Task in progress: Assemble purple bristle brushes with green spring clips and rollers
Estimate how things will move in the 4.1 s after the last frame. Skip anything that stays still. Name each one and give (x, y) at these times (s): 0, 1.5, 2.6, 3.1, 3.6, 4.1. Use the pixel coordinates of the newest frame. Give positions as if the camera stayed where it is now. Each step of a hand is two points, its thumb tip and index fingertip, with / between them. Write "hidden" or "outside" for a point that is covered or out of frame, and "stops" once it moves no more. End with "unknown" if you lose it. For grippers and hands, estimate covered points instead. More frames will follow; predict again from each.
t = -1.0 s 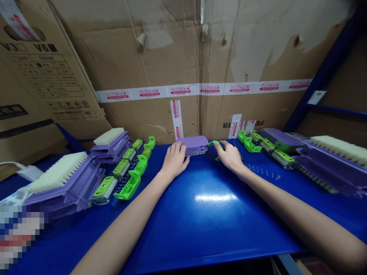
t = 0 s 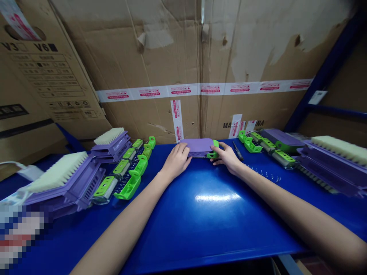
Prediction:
purple bristle brush: (196, 147) (188, 155) stops
green end cap clip: (214, 150) (205, 156) stops
left hand: (191, 156)/(190, 151) (196, 164)/(192, 144) (195, 162)/(189, 147) (193, 163)/(194, 145) stops
right hand: (211, 146)/(212, 143) (202, 154)/(201, 145) (201, 156)/(202, 143) (200, 158)/(201, 145) (203, 155)/(201, 145) (202, 155)/(202, 147)

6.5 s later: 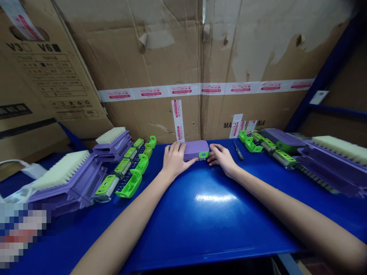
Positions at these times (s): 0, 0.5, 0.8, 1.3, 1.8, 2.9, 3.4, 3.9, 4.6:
purple bristle brush: (191, 150) (190, 148) (194, 150) (193, 147) (192, 147) (194, 143) stops
green end cap clip: (204, 155) (202, 147) (208, 150) (181, 142) (176, 146) hidden hidden hidden hidden
metal coil spring: (254, 178) (254, 178) (254, 178) (246, 178) (250, 178) (233, 173) (229, 173) stops
left hand: (197, 159)/(186, 144) (194, 154)/(185, 146) (199, 160)/(189, 147) (201, 162)/(189, 147) (201, 162)/(193, 149) (195, 159)/(196, 149) stops
right hand: (210, 145)/(208, 145) (217, 144)/(218, 142) (228, 146)/(233, 147) (222, 157)/(227, 157) (230, 170)/(226, 162) (221, 156)/(225, 152) (265, 141)/(271, 141) unknown

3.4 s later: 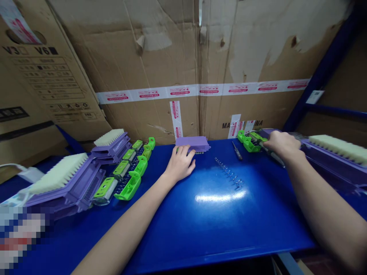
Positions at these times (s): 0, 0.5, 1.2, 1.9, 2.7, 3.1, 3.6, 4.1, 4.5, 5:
metal coil spring: (228, 173) (228, 173) (228, 173) (228, 173) hidden hidden hidden hidden (211, 162) (210, 162)
grey roller cartridge: (279, 158) (278, 158) (278, 157) (214, 152) (200, 158) (199, 158) (198, 160) (196, 160) (194, 157) hidden
flat green slotted plate: hidden hidden (282, 159) (208, 151) (199, 156) (196, 157) (195, 160) (197, 158) (195, 155) (194, 154)
left hand: (194, 160)/(195, 152) (194, 159)/(195, 152) (193, 159)/(194, 152) (193, 160)/(194, 151) (200, 166)/(194, 164) (200, 165)/(192, 162) (200, 166)/(195, 158) (199, 165)/(199, 155) (195, 162)/(197, 156) (193, 161)/(197, 156)

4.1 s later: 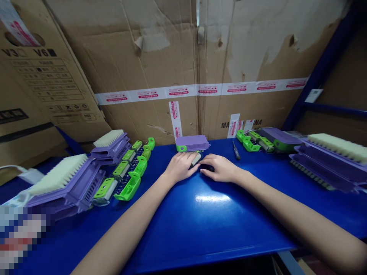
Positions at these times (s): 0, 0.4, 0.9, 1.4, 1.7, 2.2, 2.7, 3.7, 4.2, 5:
metal coil spring: hidden (210, 162) (210, 162) (210, 162) (210, 161) (211, 161) (211, 161) (214, 152) stops
grey roller cartridge: (196, 160) (193, 157) hidden hidden hidden hidden hidden (172, 155) stops
flat green slotted plate: (196, 157) (194, 154) (193, 154) (193, 153) (193, 153) (185, 151) (189, 153) (196, 158) (194, 155) (193, 160)
left hand: (198, 165)/(198, 155) (194, 161)/(196, 155) (193, 160)/(197, 155) (192, 159)/(196, 154) (190, 159)/(195, 155) (187, 156)/(187, 154) (179, 154)/(182, 148) (193, 159)/(192, 160) (194, 160)/(192, 160) (197, 162)/(198, 160)
right hand: (202, 171)/(199, 167) (210, 164)/(209, 161) (208, 163)/(208, 161) (208, 163)/(208, 161) (208, 164)/(208, 161) (209, 164)/(208, 159) (207, 163)/(207, 158) (207, 151)/(206, 147) (204, 156)/(205, 158) (204, 156)/(205, 154)

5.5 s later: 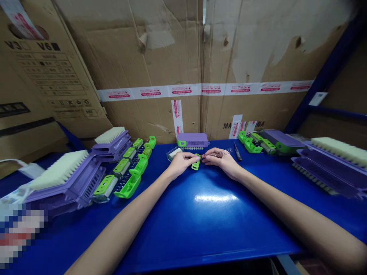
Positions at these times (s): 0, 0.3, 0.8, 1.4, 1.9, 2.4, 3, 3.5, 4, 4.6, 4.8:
metal coil spring: (217, 154) (218, 155) (216, 154) (217, 153) (216, 155) (216, 157) (216, 159) (216, 159) (215, 160) (213, 162) (213, 162)
right hand: (206, 157)/(207, 155) (206, 158)/(206, 155) (206, 159)/(206, 154) (208, 157)/(208, 152) (205, 160)/(205, 155) (202, 160)/(202, 155) (201, 161)/(201, 156) (201, 161)/(201, 157) (201, 163)/(200, 160) (202, 166)/(198, 161) (201, 166)/(198, 161)

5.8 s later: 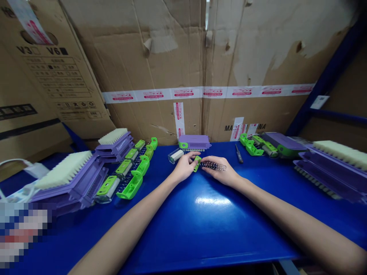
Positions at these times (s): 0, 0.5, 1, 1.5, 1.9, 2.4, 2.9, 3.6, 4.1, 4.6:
metal coil spring: (213, 165) (217, 160) stops
right hand: (203, 168)/(199, 163) (203, 164)/(202, 160) (204, 163)/(204, 159) stops

